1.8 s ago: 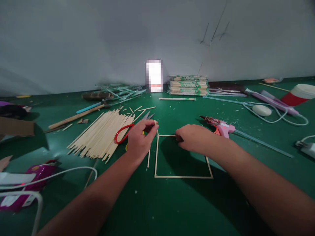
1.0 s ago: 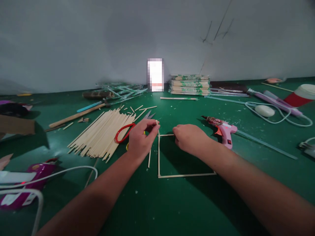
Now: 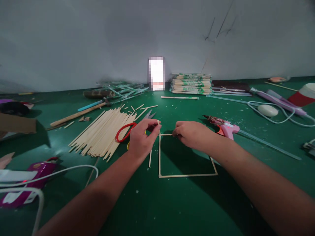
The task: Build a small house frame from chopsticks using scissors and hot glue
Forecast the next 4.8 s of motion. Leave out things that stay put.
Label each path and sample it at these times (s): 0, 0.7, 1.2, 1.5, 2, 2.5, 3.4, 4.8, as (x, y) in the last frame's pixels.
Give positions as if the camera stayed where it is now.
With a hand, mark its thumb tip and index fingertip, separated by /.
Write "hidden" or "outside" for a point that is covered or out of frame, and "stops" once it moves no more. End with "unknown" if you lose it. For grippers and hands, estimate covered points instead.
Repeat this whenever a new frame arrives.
right hand: (181, 136)/(175, 138) (180, 139)/(177, 139) (183, 137)/(182, 140) (182, 138)/(181, 140) (180, 123)/(174, 115) (169, 140)/(164, 137) (170, 143)/(164, 138) (171, 139)/(162, 138)

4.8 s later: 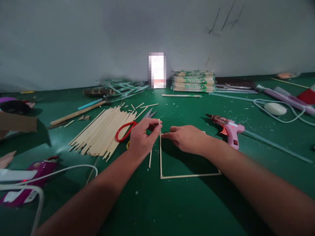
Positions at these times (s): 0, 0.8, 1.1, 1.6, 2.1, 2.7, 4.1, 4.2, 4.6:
left hand: (160, 126)/(161, 124) (160, 127)/(161, 124) (160, 127)/(161, 124) (159, 127)/(160, 125) (159, 126)/(159, 125) (160, 127)/(160, 125) (152, 143)/(145, 149) (150, 150)/(144, 155) (145, 154)/(145, 154)
right hand: (172, 139)/(162, 138) (170, 140)/(167, 137) (170, 129)/(165, 127) (169, 129)/(156, 117) (169, 129)/(155, 117) (169, 129)/(157, 115) (171, 129)/(155, 116) (171, 128)/(155, 116) (171, 129)/(154, 120)

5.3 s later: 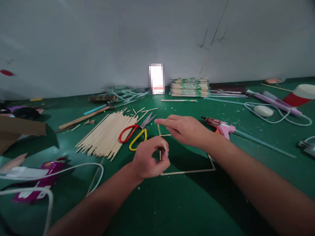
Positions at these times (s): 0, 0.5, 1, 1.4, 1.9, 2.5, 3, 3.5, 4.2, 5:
rectangular chopstick frame: (186, 153) (186, 153) (186, 153) (186, 154) (185, 154) (185, 155) (185, 154) (185, 154) (181, 148) (173, 136)
short chopstick piece: (159, 129) (160, 127) (159, 126) (159, 127) (159, 128) (159, 128) (158, 128) (158, 128) (159, 121) (154, 112)
short chopstick piece: (165, 146) hidden hidden hidden hidden hidden hidden hidden hidden (145, 123)
left hand: (163, 153)/(167, 152) (152, 130)/(154, 122) (160, 131)/(161, 130) (159, 131)/(161, 130) (159, 132)/(161, 131) (161, 134)/(161, 131) (159, 131)/(159, 128) (151, 134)/(150, 129) (139, 130)/(140, 130) (151, 127)/(149, 126)
right hand: (169, 128)/(155, 121) (167, 128)/(158, 119) (169, 129)/(165, 127) (169, 135)/(168, 135) (169, 135)/(169, 136) (169, 135)/(169, 135) (169, 135)/(169, 135) (173, 134)/(173, 135) (174, 129)/(174, 131) (197, 123)/(204, 128)

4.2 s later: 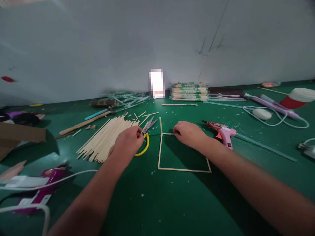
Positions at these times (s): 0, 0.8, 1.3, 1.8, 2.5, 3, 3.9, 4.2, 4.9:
rectangular chopstick frame: (184, 152) (177, 136) stops
short chopstick piece: (161, 125) (158, 114) stops
short chopstick piece: hidden (150, 129) (187, 124) (185, 127) (182, 132) (191, 141) (194, 147) (197, 147) (206, 154)
pink hot glue gun: (222, 130) (222, 130) (223, 132) (222, 121) (236, 128) (237, 149) (238, 147) (239, 148) (239, 145)
left hand: (142, 135)/(143, 134) (155, 132)/(152, 131) (189, 124)/(189, 123) unknown
right hand: (177, 133)/(177, 136) (199, 128)/(206, 132) (221, 142)/(230, 147) (221, 131)/(221, 132) (229, 134)/(232, 140) (230, 153)/(232, 165) (233, 151)/(233, 161) (233, 153)/(235, 163) (234, 150)/(235, 161)

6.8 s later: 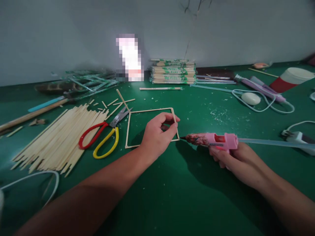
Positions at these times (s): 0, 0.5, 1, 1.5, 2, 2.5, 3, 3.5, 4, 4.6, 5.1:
short chopstick piece: (176, 124) (176, 123) (176, 123) (177, 123) (177, 123) (178, 123) (178, 123) (179, 124) (180, 125) (181, 126) (182, 127)
pink hot glue gun: (216, 142) (215, 141) (215, 141) (216, 142) (217, 142) (217, 141) (220, 142) (221, 141) (223, 138) stops
left hand: (177, 124)/(179, 122) (177, 124)/(179, 122) (178, 125)/(180, 122) (179, 126)/(181, 123) (179, 125)/(181, 123) (178, 126)/(181, 123) (178, 126)/(181, 123) (179, 127)/(183, 124) (180, 128)/(184, 127) (180, 129)/(186, 128) (181, 131)/(186, 130)
right hand: (210, 147)/(209, 155) (209, 147)/(206, 153) (209, 147)/(209, 156) (209, 147)/(213, 160) (210, 148)/(211, 156) (210, 147)/(209, 154) (212, 145)/(210, 154) (214, 144)/(211, 153) (216, 139)/(215, 151) stops

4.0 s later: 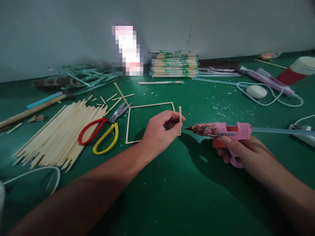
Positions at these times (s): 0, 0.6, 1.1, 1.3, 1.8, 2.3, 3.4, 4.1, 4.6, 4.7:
short chopstick piece: (180, 121) (181, 121) (183, 122) stops
left hand: (180, 124)/(184, 122) (181, 124)/(187, 123) (182, 126)/(186, 125) (182, 126)/(186, 126) (183, 128)/(188, 127) (183, 128)/(187, 128) (183, 129)/(190, 128) stops

